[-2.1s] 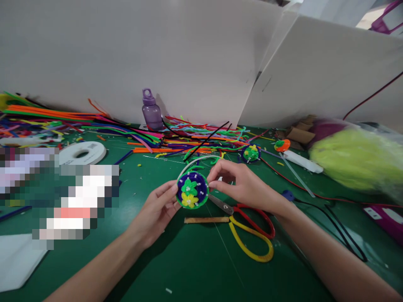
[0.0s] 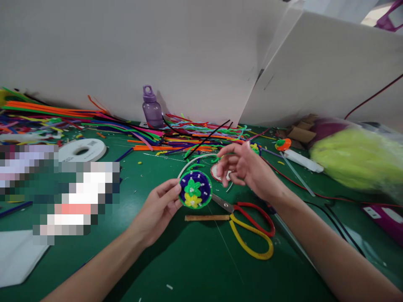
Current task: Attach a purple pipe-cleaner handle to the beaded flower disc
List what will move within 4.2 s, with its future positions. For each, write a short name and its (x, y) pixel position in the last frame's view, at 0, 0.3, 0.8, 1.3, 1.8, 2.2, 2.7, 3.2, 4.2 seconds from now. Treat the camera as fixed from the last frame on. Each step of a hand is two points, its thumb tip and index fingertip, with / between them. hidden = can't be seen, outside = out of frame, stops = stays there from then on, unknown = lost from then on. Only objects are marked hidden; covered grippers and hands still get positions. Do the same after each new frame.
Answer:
right hand: (238, 143)/(220, 158) (226, 159)/(228, 168) (222, 167)/(220, 179) (216, 181)/(222, 180) (220, 181)/(226, 172) (219, 187)/(224, 171) (220, 185)/(227, 169) (222, 183)/(229, 167) (221, 182)/(227, 164)

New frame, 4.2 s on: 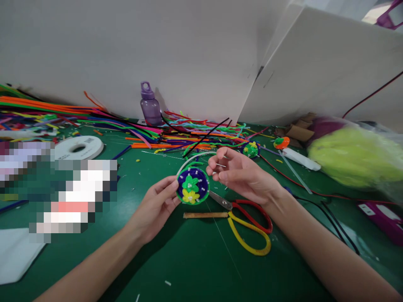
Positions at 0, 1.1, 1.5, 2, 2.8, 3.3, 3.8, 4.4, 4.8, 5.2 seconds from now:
purple flower disc with green rim: (193, 185) (188, 180) (188, 179) (189, 180) (192, 180) (195, 184) (196, 188) (196, 228) (183, 220) (174, 211)
left hand: (180, 180)/(187, 178) (180, 180)/(180, 181) (179, 181)/(181, 181) (181, 181)/(182, 181) (183, 183)/(184, 184) (185, 186)/(184, 185) (181, 191)/(189, 182) (197, 218)/(200, 215) (184, 212)/(185, 211) (174, 204)/(172, 201)
right hand: (219, 179)/(225, 161) (233, 167)/(237, 149) (231, 165)/(235, 149) (221, 161)/(222, 167) (214, 166)/(211, 175) (209, 176)/(209, 183) (210, 186)/(211, 188) (219, 238)/(205, 234) (250, 193)/(237, 196) (222, 229)/(208, 227)

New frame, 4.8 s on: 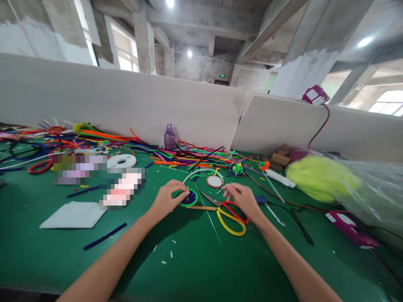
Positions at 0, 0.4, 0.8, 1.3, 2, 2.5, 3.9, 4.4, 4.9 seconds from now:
purple flower disc with green rim: (188, 198) (183, 193) (183, 193) (191, 205) (193, 211) (193, 213) (196, 218) stops
blue hot glue gun: (257, 200) (257, 200) (257, 200) (257, 200) (257, 200) (257, 200) (234, 221) (226, 223) (224, 224)
left hand: (189, 192)/(190, 194) (184, 187)/(183, 188) (184, 187)/(185, 188) (194, 200)/(196, 201) (196, 204)/(196, 205) (196, 207)/(196, 208) (200, 213)/(201, 214) stops
right hand: (227, 186)/(222, 191) (211, 209)/(203, 209) (211, 208)/(203, 208) (216, 201)/(208, 200) (212, 205)/(205, 204) (258, 185)/(251, 181) (249, 233)/(236, 228) (240, 236)/(232, 232) (234, 234)/(229, 232)

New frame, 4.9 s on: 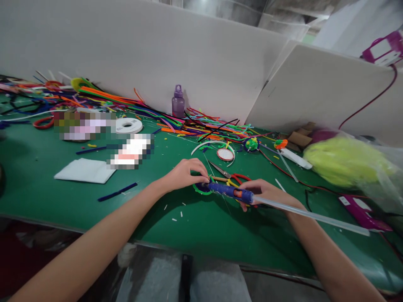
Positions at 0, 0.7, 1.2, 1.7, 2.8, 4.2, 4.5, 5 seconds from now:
purple flower disc with green rim: (204, 185) (204, 185) (203, 186) (203, 186) (204, 182) (196, 169) (159, 115) (193, 167)
blue hot glue gun: (234, 193) (230, 194) (228, 194) (229, 194) (234, 189) (280, 188) (270, 180) (270, 180)
left hand: (210, 181)/(210, 182) (210, 182)/(211, 183) (209, 181)/(210, 182) (209, 179)/(210, 182) (208, 176)/(210, 177) (199, 162)/(199, 164) (157, 110)/(156, 108) (194, 163)/(194, 165)
right hand: (245, 203)/(238, 201) (243, 202)/(234, 199) (242, 199)/(233, 194) (242, 197)/(233, 193) (246, 193)/(236, 190) (290, 193)/(281, 187) (282, 187)/(274, 176) (219, 132)/(215, 135)

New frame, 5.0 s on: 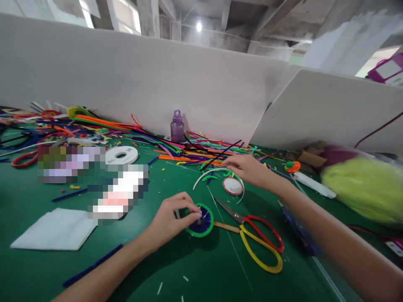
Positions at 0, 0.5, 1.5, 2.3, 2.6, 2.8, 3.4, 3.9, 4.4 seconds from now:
purple flower disc with green rim: (199, 220) (199, 229) (199, 225) (202, 234) stops
purple pipe cleaner: hidden hidden (288, 179) (253, 209) (250, 210) (249, 210) (252, 210) stops
left hand: (200, 213)/(201, 215) (204, 219)/(206, 222) (203, 214)/(203, 219) (206, 222)/(206, 227) stops
right hand: (228, 166)/(222, 167) (191, 162)/(192, 161) (231, 191)/(228, 192) (217, 233)/(223, 241) (219, 233)/(219, 239) (218, 232)/(215, 239) (219, 230)/(220, 238) (218, 233)/(221, 241) (217, 234)/(217, 242)

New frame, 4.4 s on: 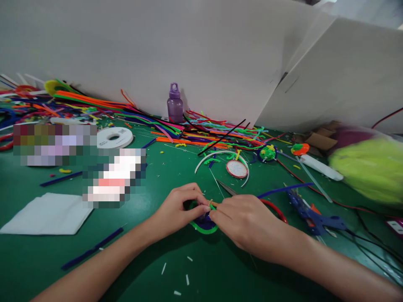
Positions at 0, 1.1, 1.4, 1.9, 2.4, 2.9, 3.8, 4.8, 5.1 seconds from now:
purple flower disc with green rim: (205, 219) (206, 219) (205, 213) (204, 211) (195, 182) (199, 183) (199, 184) (199, 188) (199, 190)
purple pipe cleaner: (262, 195) (266, 192) (270, 191) (275, 183) (254, 165) (255, 153) (260, 148) (284, 145) (276, 148)
left hand: (209, 206)/(209, 210) (209, 206)/(210, 209) (205, 222)/(212, 201) (197, 215)/(203, 217) (189, 189)/(196, 192) (189, 190)/(197, 194) (189, 189)/(196, 194) (187, 194)/(197, 191) (190, 195)/(199, 198)
right hand: (221, 219)/(222, 226) (219, 217)/(215, 220) (223, 213)/(220, 217) (223, 207)/(221, 213) (217, 179)/(223, 189) (217, 175)/(223, 186) (212, 178)/(217, 190) (223, 178)/(216, 185) (227, 178)/(223, 184)

